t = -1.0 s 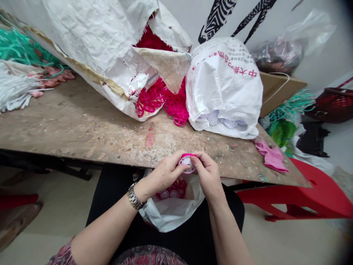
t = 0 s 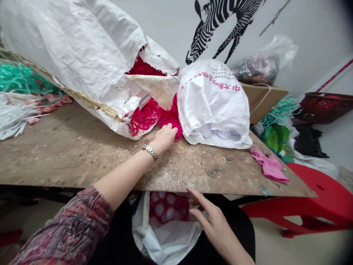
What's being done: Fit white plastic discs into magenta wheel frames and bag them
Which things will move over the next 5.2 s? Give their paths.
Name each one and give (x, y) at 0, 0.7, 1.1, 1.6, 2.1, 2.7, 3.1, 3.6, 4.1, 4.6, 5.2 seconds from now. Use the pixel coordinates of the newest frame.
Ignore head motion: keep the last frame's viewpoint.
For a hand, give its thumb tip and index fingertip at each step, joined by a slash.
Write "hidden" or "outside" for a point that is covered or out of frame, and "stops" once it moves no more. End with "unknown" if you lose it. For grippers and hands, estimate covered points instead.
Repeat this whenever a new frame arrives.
magenta wheel frame: hidden (188, 163) (183, 170) (178, 167) (176, 165) (176, 165) (178, 176) (183, 177) (179, 177) (185, 176) (186, 184)
white perforated plastic disc: hidden hidden hidden hidden hidden (196, 166) (195, 174) (193, 172) (190, 177) (185, 180) (186, 190)
left hand: (173, 135)/(175, 134) (180, 168)/(185, 166) (182, 168)/(182, 162) (179, 163)/(177, 164) (177, 163)/(176, 161) (176, 165)/(177, 162) (171, 176)/(181, 174) (184, 185)/(185, 172) (181, 179)/(183, 175) (182, 181)/(186, 177) (185, 185)/(187, 190)
right hand: (193, 208)/(187, 189) (197, 161)/(193, 159) (185, 163)/(183, 162) (207, 137)/(206, 132) (213, 135)/(210, 136) (199, 168)/(196, 167) (198, 175)/(194, 170) (193, 174)/(193, 173) (194, 178)/(191, 181) (189, 181)/(186, 174) (190, 185)/(187, 184)

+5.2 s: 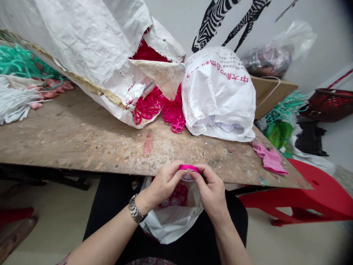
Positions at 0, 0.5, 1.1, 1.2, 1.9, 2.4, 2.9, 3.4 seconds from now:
magenta wheel frame: (188, 169) (186, 168) (184, 168) (185, 169) (183, 169) (174, 180) (172, 196) (180, 196)
white perforated plastic disc: (188, 175) (186, 173) (183, 173) (184, 174) (183, 171) (174, 182) (172, 198) (180, 198)
left hand: (187, 170)/(189, 175) (187, 171)/(187, 173) (184, 167)/(185, 174) (184, 166)/(183, 175) (183, 173)/(183, 170) (173, 185)/(176, 178) (172, 205)/(175, 191) (177, 203)/(177, 183)
right hand: (192, 170)/(189, 170) (190, 167)/(188, 169) (187, 173)/(184, 170) (188, 174)/(185, 172) (187, 173)/(185, 170) (178, 188)/(177, 179) (176, 201)/(174, 194) (184, 199)/(182, 190)

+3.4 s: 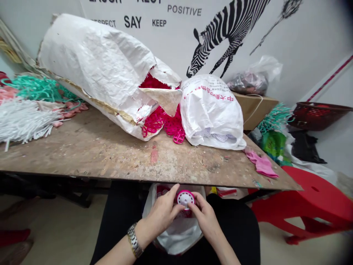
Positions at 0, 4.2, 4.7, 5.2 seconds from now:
left hand: (183, 204)/(182, 187) (180, 148)/(181, 141) (162, 139)/(160, 134) (162, 144)/(161, 139)

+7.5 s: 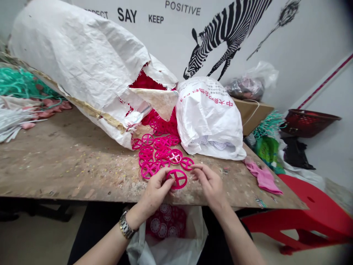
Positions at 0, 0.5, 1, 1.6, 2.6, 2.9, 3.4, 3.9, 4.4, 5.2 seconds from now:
magenta wheel frame: (176, 179) (176, 179) (176, 180) (172, 173) (187, 193) (186, 195) (186, 199) (186, 199) (185, 196) (189, 209)
white perforated plastic disc: hidden hidden hidden (203, 160) (187, 197) (186, 202) (186, 207) (186, 204) (185, 199) (189, 213)
left hand: (175, 179)/(177, 174) (174, 178)/(176, 176) (173, 178)/(176, 176) (173, 174)/(171, 169) (184, 198)/(189, 191) (185, 199)/(189, 197) (185, 199)/(183, 208) (184, 207)/(188, 200) (183, 200)/(185, 186) (185, 215)/(191, 197)
right hand: (195, 168)/(190, 168) (197, 140)/(197, 139) (195, 139)/(197, 142) (204, 159)/(200, 162) (193, 195)/(189, 189) (191, 199)/(188, 195) (190, 201)/(187, 203) (188, 204)/(185, 198) (186, 201)/(185, 192) (189, 206)/(187, 203)

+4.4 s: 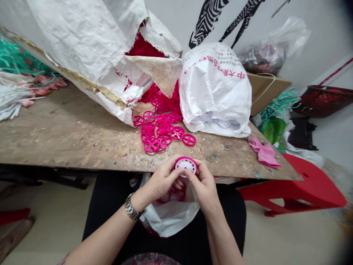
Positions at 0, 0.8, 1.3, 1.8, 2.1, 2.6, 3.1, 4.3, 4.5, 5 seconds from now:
magenta wheel frame: (186, 166) (190, 176) hidden hidden hidden hidden hidden hidden hidden hidden
white perforated plastic disc: (186, 168) (189, 180) hidden hidden hidden hidden hidden hidden hidden hidden
magenta wheel frame: hidden hidden (155, 144) (162, 147) (172, 155) (170, 153) (170, 153) (175, 157) (178, 160) (180, 164)
white perforated plastic disc: hidden hidden hidden hidden hidden hidden hidden (180, 160) (179, 163) (180, 170)
left hand: (184, 169)/(186, 158) (186, 181)/(192, 168) (161, 149)/(154, 134) (166, 155)/(162, 134) (175, 163)/(173, 139) (171, 153)/(172, 148) (169, 151)/(171, 146) (178, 161)/(179, 150) (180, 165)/(182, 156) (180, 165)/(183, 169)
right hand: (187, 169)/(187, 162) (190, 174)/(188, 172) (186, 187)/(184, 183) (183, 162)/(179, 155) (176, 151)/(176, 148) (197, 134)/(193, 135) (201, 118)/(205, 115) (185, 158)/(181, 152) (184, 160)/(182, 154) (184, 167)/(180, 167)

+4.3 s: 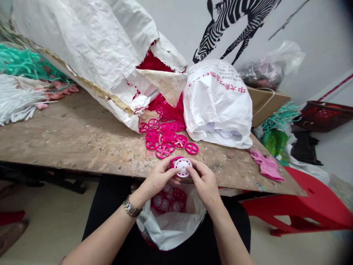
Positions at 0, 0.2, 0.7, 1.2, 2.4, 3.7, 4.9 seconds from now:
magenta wheel frame: (178, 165) (181, 168) (183, 172) (185, 173) (189, 189) hidden hidden
white perforated plastic disc: (183, 168) (182, 171) (183, 178) (184, 176) (188, 193) hidden hidden
magenta wheel frame: (163, 152) (163, 152) (163, 152) (163, 152) (163, 152) (172, 156) (174, 159)
left hand: (181, 169)/(182, 158) (183, 173)/(185, 164) (183, 173)/(186, 178) (185, 178)/(187, 169) (186, 185)/(189, 174) (172, 161)/(170, 145) (173, 153)/(173, 149)
right hand: (188, 166)/(184, 160) (187, 169)/(185, 162) (187, 175)/(183, 175) (189, 173)/(185, 173) (187, 187)/(186, 192) (180, 160)/(174, 157) (203, 127)/(207, 124)

